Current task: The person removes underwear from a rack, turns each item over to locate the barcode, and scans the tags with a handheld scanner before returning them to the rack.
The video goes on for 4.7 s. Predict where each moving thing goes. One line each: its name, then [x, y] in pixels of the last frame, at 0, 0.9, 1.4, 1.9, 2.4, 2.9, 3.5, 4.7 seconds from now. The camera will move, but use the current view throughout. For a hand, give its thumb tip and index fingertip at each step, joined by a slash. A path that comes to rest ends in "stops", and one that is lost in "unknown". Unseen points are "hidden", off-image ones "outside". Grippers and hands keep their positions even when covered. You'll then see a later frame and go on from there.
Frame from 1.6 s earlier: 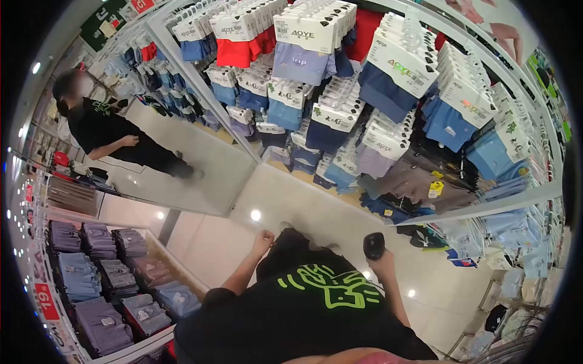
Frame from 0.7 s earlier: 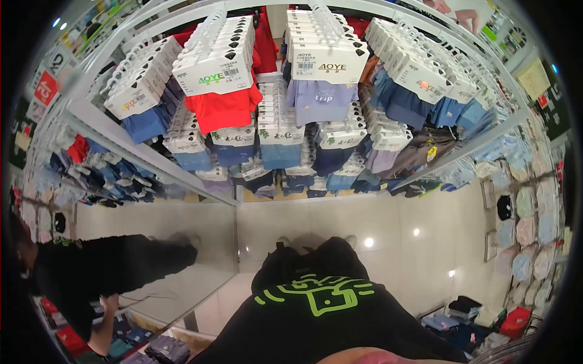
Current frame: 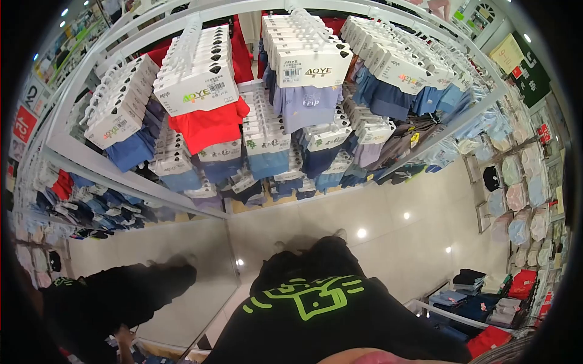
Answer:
black handheld barcode scanner: hidden hidden hidden [383, 276] [365, 209] [353, 201] [412, 201] [376, 138]
lavender 'trip' underwear on white card hanger: [312, 91] [312, 91] [312, 91] [312, 91] [312, 91] [312, 91] [346, 191] [344, 176]
left hand: [146, 316]/[146, 315] [135, 295]/[136, 294] [262, 273]/[261, 272] [289, 267]/[288, 264] [291, 165]/[290, 158] [310, 76]/[285, 69] [348, 182]/[335, 169] [343, 208]/[345, 184]
right hand: [363, 285]/[366, 281] [355, 287]/[358, 282] [358, 290]/[359, 284] [372, 284]/[370, 278] [369, 221]/[368, 214] [355, 214]/[357, 206] [406, 217]/[413, 182] [372, 153]/[360, 140]

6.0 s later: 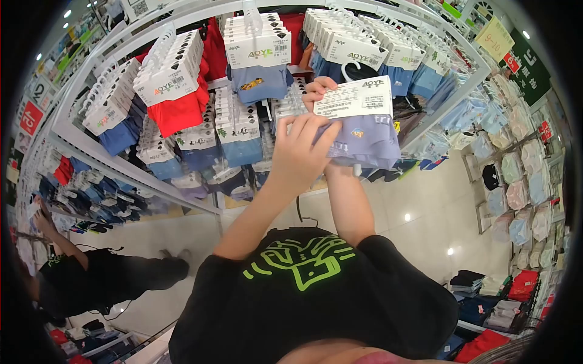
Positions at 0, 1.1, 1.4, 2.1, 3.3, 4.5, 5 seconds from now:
black handheld barcode scanner: hidden hidden hidden hidden [298, 181] [328, 123] [327, 123]
lavender 'trip' underwear on white card hanger: [360, 123] [345, 140] [349, 140] [342, 129] [287, 125] [270, 115] [267, 116]
left hand: [330, 148]/[335, 125] [319, 106]/[327, 118] [322, 116]/[326, 125] [312, 127]/[307, 117] [231, 117]/[243, 109] [295, 136]/[294, 124] [293, 141]/[291, 135]
right hand: [343, 86]/[337, 89] [303, 125]/[303, 116] [291, 131]/[290, 125] [319, 118]/[306, 108] [300, 113]/[299, 101] [301, 130]/[313, 114] [304, 128]/[315, 115]

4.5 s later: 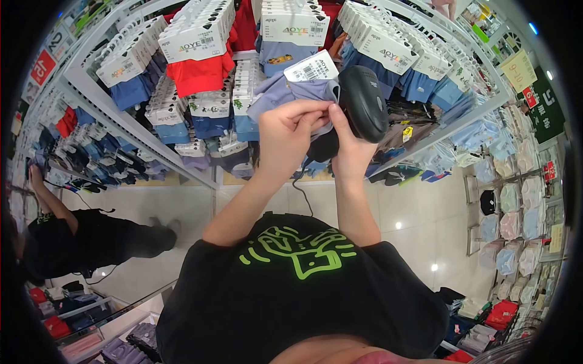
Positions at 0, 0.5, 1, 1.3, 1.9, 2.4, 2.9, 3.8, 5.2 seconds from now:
black handheld barcode scanner: [359, 107] [357, 108] [355, 112] [356, 113] [382, 108] [347, 83] [303, 147] [343, 157] [350, 168]
lavender 'trip' underwear on white card hanger: [296, 91] [290, 94] [303, 114] [304, 116] [316, 108] [305, 132] [276, 102] [350, 92] [388, 71]
left hand: [323, 114]/[323, 103] [319, 120]/[319, 113] [278, 85]/[290, 90] [283, 86]/[296, 89] [265, 134]/[253, 128] [310, 123]/[308, 105] [289, 105]/[287, 95] [349, 92]/[346, 75] [378, 76]/[373, 65]
right hand: [332, 109]/[345, 96] [334, 109]/[345, 98] [339, 113]/[346, 99] [341, 114]/[348, 99] [358, 118]/[367, 98] [333, 103]/[333, 83] [291, 169]/[299, 159] [319, 179]/[330, 160] [342, 185]/[348, 175]

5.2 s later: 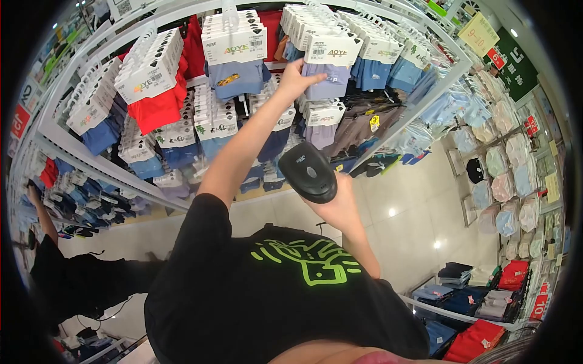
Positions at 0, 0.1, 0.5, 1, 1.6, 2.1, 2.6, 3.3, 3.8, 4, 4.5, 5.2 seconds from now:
black handheld barcode scanner: [308, 172] [303, 173] [300, 173] [278, 178] [275, 171] [341, 127] [362, 111] [321, 96] [324, 80] [308, 78] [309, 76] [294, 158]
lavender 'trip' underwear on white card hanger: [328, 67] [328, 67] [316, 60] stops
blue underwear with yellow car print on white card hanger: [236, 64] [236, 64] [236, 64] [243, 62] [239, 67] [237, 84] [260, 140] [273, 132] [345, 140] [332, 124] [332, 118] [318, 130]
left hand: [325, 74]/[320, 64] [321, 86]/[315, 77] [225, 92]/[223, 87] [233, 57]/[209, 52] [227, 51]/[220, 41] [215, 75]/[206, 61] [244, 125]/[237, 106] [253, 151]/[261, 133] [322, 187]/[337, 162] [329, 185]/[335, 174] [295, 127]/[298, 117] [300, 103]/[305, 113]
right hand: [303, 190]/[307, 179] [300, 192]/[304, 181] [293, 189]/[296, 180] [275, 198]/[280, 187] [269, 197]/[270, 180] [319, 148]/[325, 133] [324, 136]/[333, 103] [308, 123]/[294, 114] [330, 108]/[317, 105] [310, 105]/[302, 105] [298, 115]/[288, 108] [288, 131]/[280, 116]

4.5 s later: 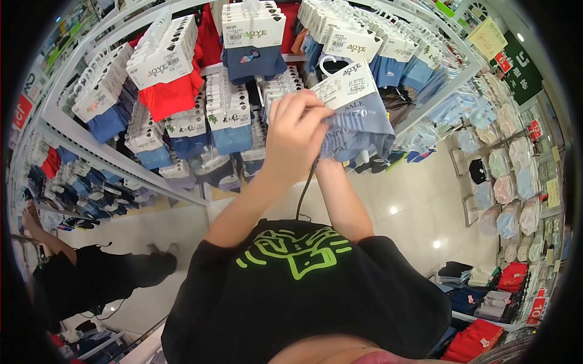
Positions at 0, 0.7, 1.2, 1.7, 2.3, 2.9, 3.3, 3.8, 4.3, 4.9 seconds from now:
black handheld barcode scanner: [333, 69] [315, 149] [377, 94] [378, 102] [351, 102] [350, 94] [355, 93] [350, 95] [342, 94] [333, 94]
blue underwear with yellow car print on white card hanger: [355, 112] [340, 123] [333, 104] [318, 105] [302, 107] [297, 114] [301, 113] [304, 120] [300, 119] [294, 116]
left hand: [323, 118]/[327, 108] [327, 95]/[332, 105] [321, 120]/[314, 101] [291, 112]/[275, 104] [295, 110]/[293, 104] [294, 108]/[304, 107] [293, 94]/[308, 101] [305, 133]/[302, 128] [295, 110]/[300, 120] [300, 112]/[297, 117]
right hand: [322, 106]/[311, 100] [309, 122]/[302, 107] [362, 108]/[343, 93] [351, 112]/[344, 100] [305, 135]/[327, 105] [319, 122]/[325, 114] [327, 119]/[331, 111] [324, 125]/[331, 106] [315, 125]/[326, 102] [302, 125]/[317, 102]

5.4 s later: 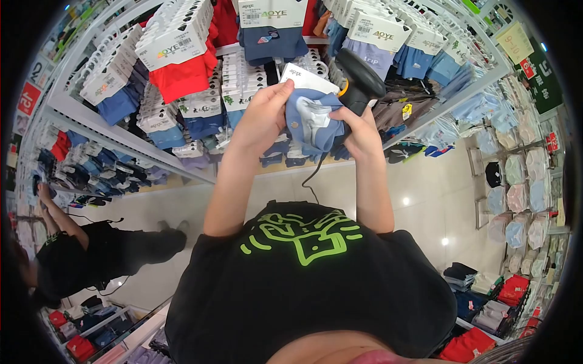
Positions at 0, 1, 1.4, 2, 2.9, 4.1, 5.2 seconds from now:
black handheld barcode scanner: [359, 82] [357, 105] [359, 105] [369, 108] [369, 82] [347, 116] [366, 104]
blue underwear with yellow car print on white card hanger: [312, 109] [299, 116] [301, 118] [305, 121] [302, 116] [286, 123] [308, 150]
left hand: [291, 83]/[307, 90] [271, 83]/[293, 85] [278, 85]/[295, 88] [279, 108]/[284, 109] [296, 118]/[281, 87] [251, 98]/[304, 84] [288, 128]/[291, 115]
right hand: [332, 113]/[335, 90] [316, 128]/[326, 110] [318, 129]/[326, 106] [327, 134]/[339, 109] [343, 108]/[342, 90] [324, 135]/[319, 111] [344, 125]/[350, 108]

